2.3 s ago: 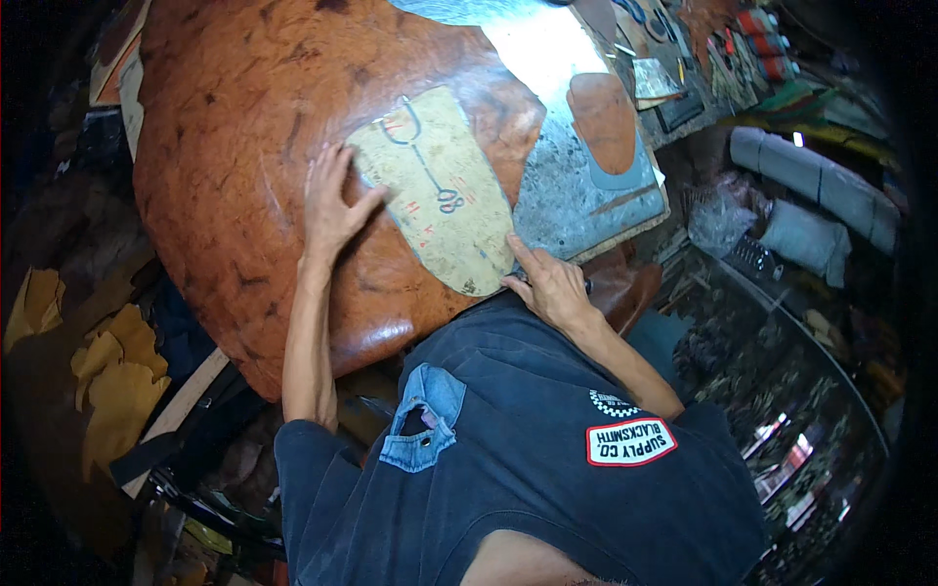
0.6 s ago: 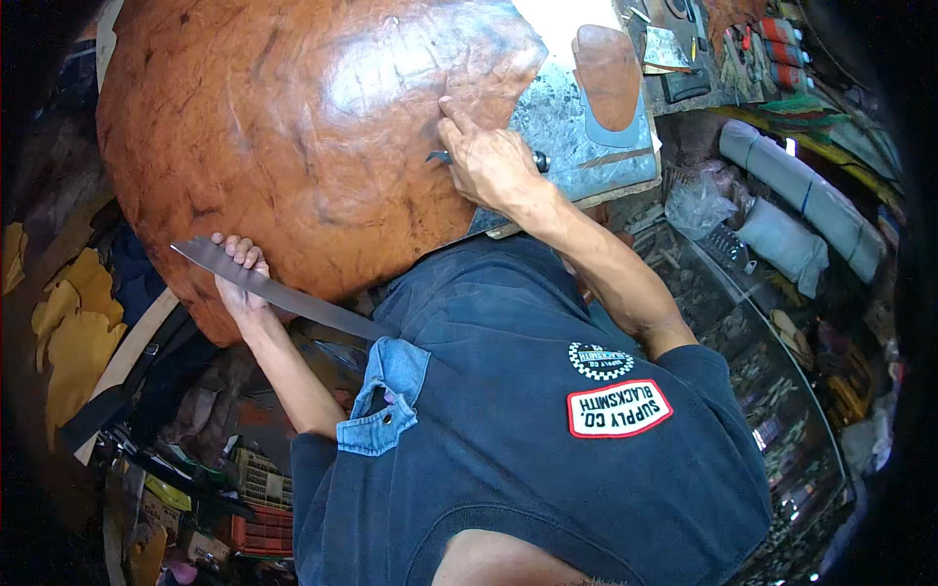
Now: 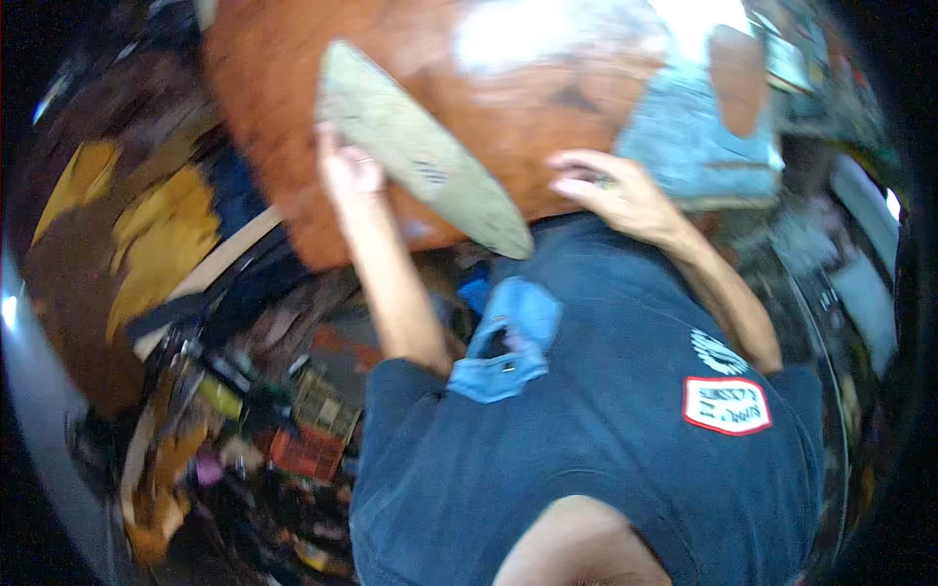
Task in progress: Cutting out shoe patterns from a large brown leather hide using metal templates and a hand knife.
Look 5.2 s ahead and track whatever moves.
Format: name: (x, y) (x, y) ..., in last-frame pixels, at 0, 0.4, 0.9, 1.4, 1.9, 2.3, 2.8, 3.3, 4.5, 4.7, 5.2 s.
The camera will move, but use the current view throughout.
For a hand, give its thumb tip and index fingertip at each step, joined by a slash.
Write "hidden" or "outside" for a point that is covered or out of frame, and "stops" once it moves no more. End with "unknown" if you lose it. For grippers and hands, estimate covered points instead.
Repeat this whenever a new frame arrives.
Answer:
beige shoe pattern template: (418, 149) (423, 151) (467, 96) (544, 34) (469, 115) (549, 31) stops
hand knife: (601, 180) (590, 197) (611, 161) (649, 76) (593, 184) (659, 69) (646, 139) (653, 130) (643, 128) (667, 38) hidden
left hand: (307, 145)/(325, 121) (325, 126)/(338, 105) (348, 85)/(357, 69) outside (367, 89)/(362, 78) outside (479, 11)/outside (481, 7)/outside (473, 35)/outside outside unknown
right hand: (556, 192)/(544, 176) (566, 193)/(564, 160) (592, 160)/(587, 150) (631, 82)/(630, 85) (588, 178)/(584, 163) (640, 69)/(641, 71) (627, 135)/(635, 98) (622, 127)/(637, 88) (634, 124)/(637, 91) outside unknown

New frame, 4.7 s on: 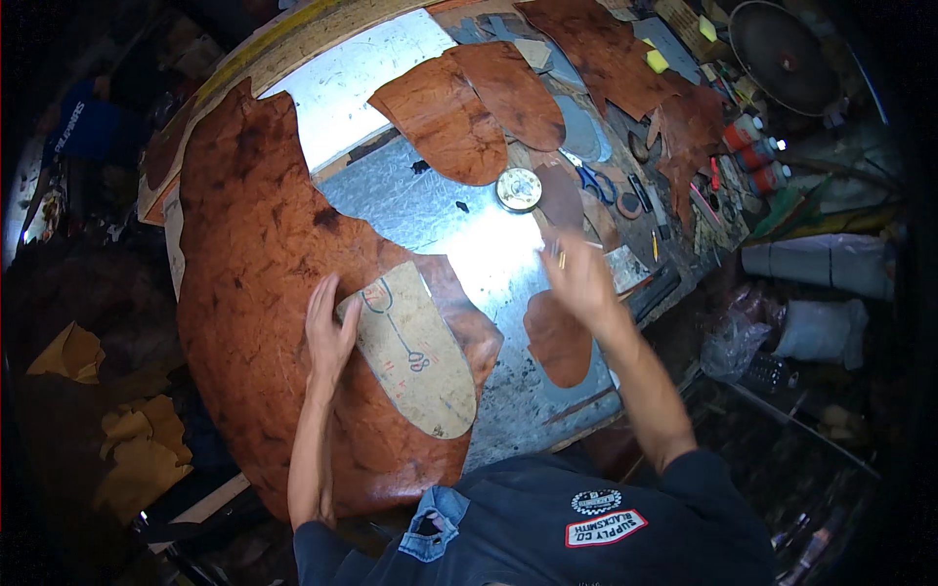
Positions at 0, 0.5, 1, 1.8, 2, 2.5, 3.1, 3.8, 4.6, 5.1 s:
hand knife: (500, 327) (504, 137) (464, 184) (455, 203) (467, 197) (573, 159) (574, 152) (579, 189) (491, 407) (488, 407)
cut brown leather shoe piece: (441, 117) (444, 123) (402, 159) (232, 193) (233, 185) (399, 98) (407, 160) stops
cut brown leather shoe piece: hidden hidden hidden (398, 158) (410, 151) (416, 200) hidden hidden hidden hidden
cut brown leather shoe piece: (514, 94) (514, 94) (514, 94) (514, 94) (514, 94) (506, 88) (504, 89) (444, 187) stops
left hand: (359, 301)/(339, 275) (385, 130)/(384, 135) (365, 178)/(359, 181) (206, 230)/(203, 223) (206, 233)/(204, 225) (363, 128)/(355, 123) (408, 136)/(394, 130) (300, 398)/(292, 388) (352, 356)/(330, 332) (359, 336)/(332, 308)
right hand: (533, 255)/(540, 235) (478, 149)/(495, 153) (460, 194)/(468, 180) (455, 211)/(462, 185) (457, 209)/(462, 186) (547, 118)/(547, 125) (559, 126)/(561, 119) (570, 178)/(564, 171) (483, 409)/(486, 368) (482, 409)/(481, 370)

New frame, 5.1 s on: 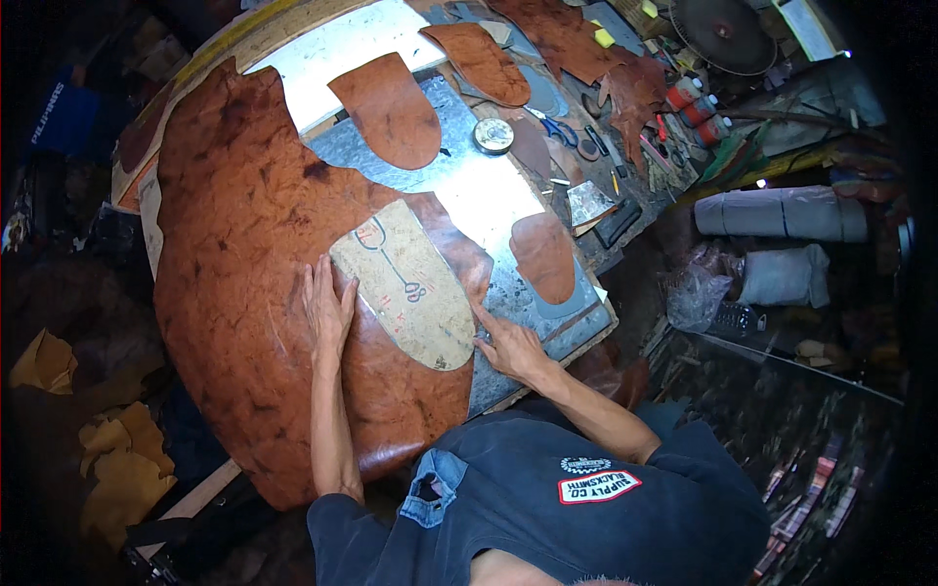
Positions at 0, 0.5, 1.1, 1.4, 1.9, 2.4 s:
beige shoe pattern template: (407, 284) (407, 284) (407, 284) (402, 286) (329, 424) (323, 417)
hand knife: (487, 338) (493, 343) (493, 334) (489, 332) (464, 420) (458, 388)
left hand: (351, 283)/(323, 257) (355, 285)/(329, 257) (354, 276)/(335, 253) (323, 249)/(311, 236) (263, 425)/(256, 407) (256, 424)/(251, 410)
right hand: (480, 343)/(476, 301) (484, 345)/(480, 303) (484, 337)/(480, 301) (482, 339)/(476, 302) (450, 429)/(439, 415) (457, 395)/(444, 369)

